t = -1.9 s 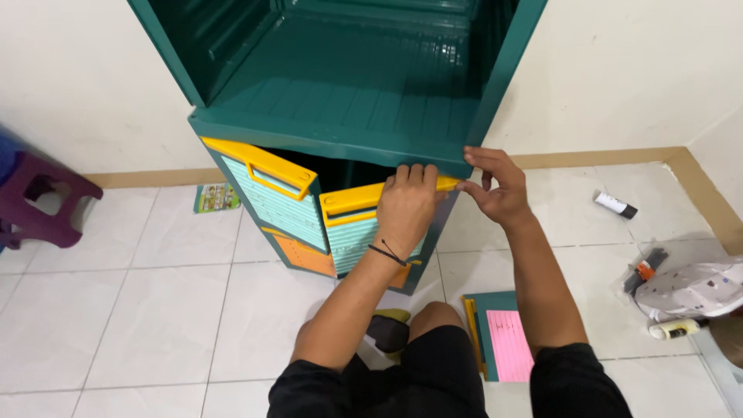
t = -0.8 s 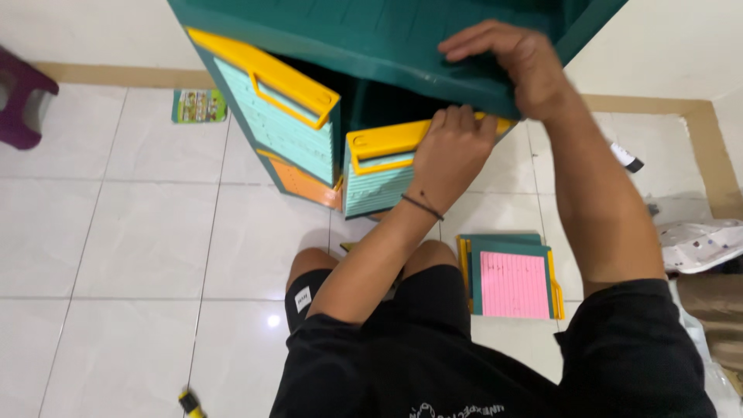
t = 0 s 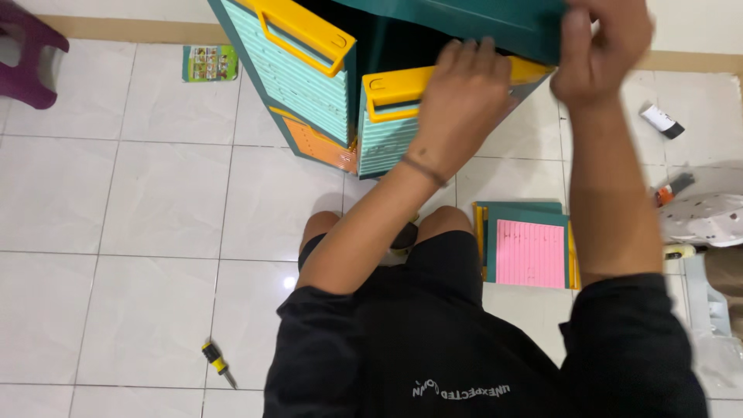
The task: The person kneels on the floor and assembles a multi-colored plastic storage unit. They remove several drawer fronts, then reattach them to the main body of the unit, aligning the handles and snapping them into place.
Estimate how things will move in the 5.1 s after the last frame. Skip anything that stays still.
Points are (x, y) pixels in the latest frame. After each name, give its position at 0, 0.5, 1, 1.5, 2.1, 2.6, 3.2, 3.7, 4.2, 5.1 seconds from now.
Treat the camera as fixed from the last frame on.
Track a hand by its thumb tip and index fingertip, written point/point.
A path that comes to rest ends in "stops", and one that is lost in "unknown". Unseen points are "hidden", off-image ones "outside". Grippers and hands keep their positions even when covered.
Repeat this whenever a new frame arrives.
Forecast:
mint door with yellow handle: (412, 116) (489, 147) (550, 163) (560, 159) (556, 159) (566, 165) (565, 169) (566, 173) (568, 177) (514, 173)
left hand: (509, 94)/(496, 59) (466, 221)/(441, 157) (573, 98)/(562, 45) (564, 87)/(554, 47) (554, 50)/(573, 34) (575, 40)/(607, 21) (576, 44)/(614, 20) (566, 56)/(596, 24) (555, 53)/(589, 33) unknown

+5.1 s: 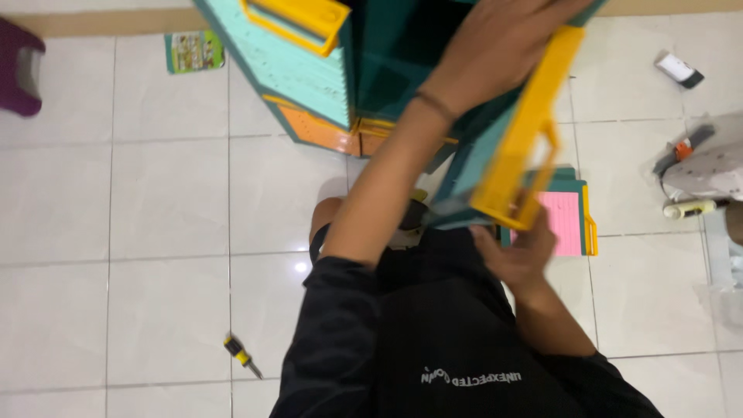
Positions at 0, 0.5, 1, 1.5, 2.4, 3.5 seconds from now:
mint door with yellow handle: (511, 151) (416, 122) (411, 124) (417, 120) (428, 123) (424, 112)
right hand: (477, 225)/(512, 192) (462, 141)/(471, 119) (464, 139)/(464, 135) (482, 141)/(486, 130) unknown

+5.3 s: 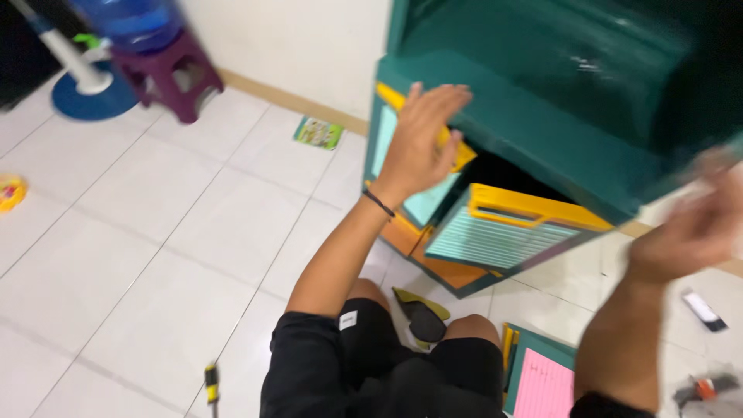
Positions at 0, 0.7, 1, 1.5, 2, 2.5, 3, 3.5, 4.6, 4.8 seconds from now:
dark green plastic cabinet: (540, 134) (519, 133) (521, 138) (513, 142) stops
mint door with yellow handle: (517, 229) (517, 229) (517, 229) (555, 213) (593, 269) (563, 211) (553, 201) (547, 200) (539, 196) (539, 197)
mint door with yellow handle: (418, 163) (424, 168) (424, 168) (429, 181) (385, 189) (433, 177) (435, 172) (435, 170) (433, 161) (434, 161)
left hand: (460, 135)/(473, 94) (406, 65)/(389, 45) (404, 81)/(388, 59) (478, 188)/(470, 159) (391, 255)/(389, 228) (486, 209)/(489, 176) (487, 170)/(480, 171) (492, 161)/(489, 160) (489, 154)/(482, 148) (486, 156)/(477, 151)

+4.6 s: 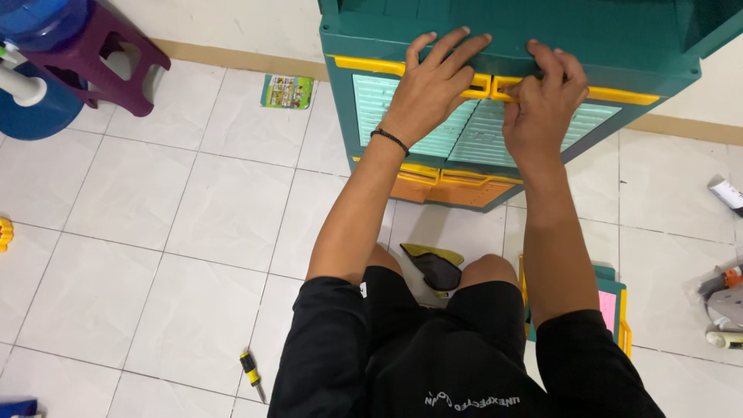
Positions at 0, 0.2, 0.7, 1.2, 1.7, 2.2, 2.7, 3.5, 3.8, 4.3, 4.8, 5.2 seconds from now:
pink door with yellow handle: (586, 316) (586, 316) (586, 316) (586, 316) (586, 316) (586, 316) (586, 316) (586, 316) (586, 316) (586, 316) (586, 316) (668, 335)
orange door with yellow handle: (412, 186) (412, 186) (412, 186) (412, 186) (412, 186) (412, 186) (394, 177) stops
left hand: (470, 90)/(461, 85) (467, 93)/(455, 89) (463, 97)/(459, 88) (465, 81)/(467, 81) (466, 80)/(467, 81) (470, 84)/(469, 84) (437, 189)/(432, 181) (433, 188)/(434, 178) (427, 180)/(432, 176) (433, 188)/(434, 177) (412, 234)/(412, 223) (399, 249)/(397, 239)
right hand: (518, 98)/(517, 100) (520, 103)/(518, 105) (519, 101)/(518, 98) (496, 109)/(511, 97) (502, 107)/(514, 100) (514, 109)/(515, 96) (448, 193)/(456, 181) (447, 185)/(446, 178) (448, 187)/(447, 180) (449, 188)/(448, 181) (564, 286)/(578, 282) (575, 351)/(569, 366)

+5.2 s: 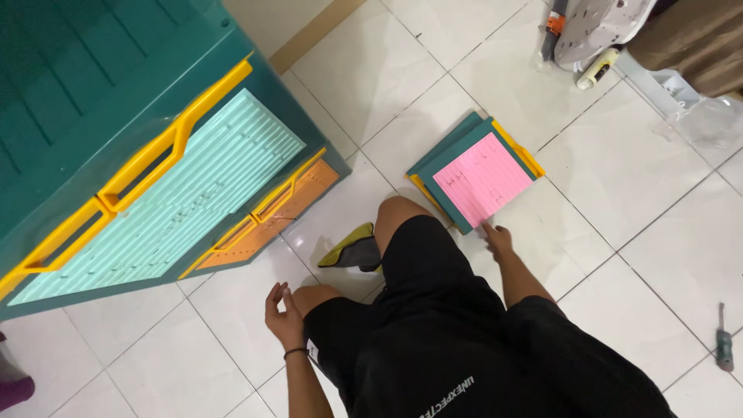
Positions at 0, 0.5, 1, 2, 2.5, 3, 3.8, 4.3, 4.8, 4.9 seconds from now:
pink door with yellow handle: (483, 179) (489, 178) (450, 141) (148, 147) outside outside outside outside outside outside
left hand: (287, 290)/(279, 284) (306, 270)/(301, 262) (338, 248)/(330, 231) (163, 316)/(104, 316) outside outside outside outside outside outside
right hand: (478, 213)/(489, 221) (482, 202)/(479, 201) (465, 204)/(463, 182) (210, 169)/(191, 131) outside outside outside outside (119, 152)/(104, 121) (112, 145)/(93, 107)

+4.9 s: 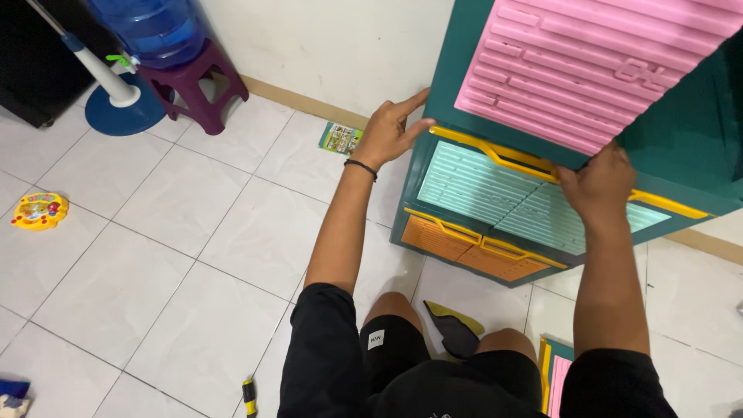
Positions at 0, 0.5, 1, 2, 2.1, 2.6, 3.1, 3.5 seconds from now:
pink door with yellow handle: (580, 60) (577, 66) (573, 64) (569, 65) (568, 66) (565, 68) (557, 67) (563, 55)
left hand: (430, 127)/(427, 93) (431, 118)/(431, 93) (425, 115)/(430, 94) (426, 101)/(429, 95) (426, 101)/(427, 93) (436, 102)/(426, 76) (437, 99)/(425, 78) (439, 88)/(417, 54)
right hand: (552, 163)/(583, 147) (558, 161)/(596, 135) (558, 159)/(600, 132) (552, 153)/(592, 129) (551, 154)/(589, 132) (546, 152)/(581, 132) stops

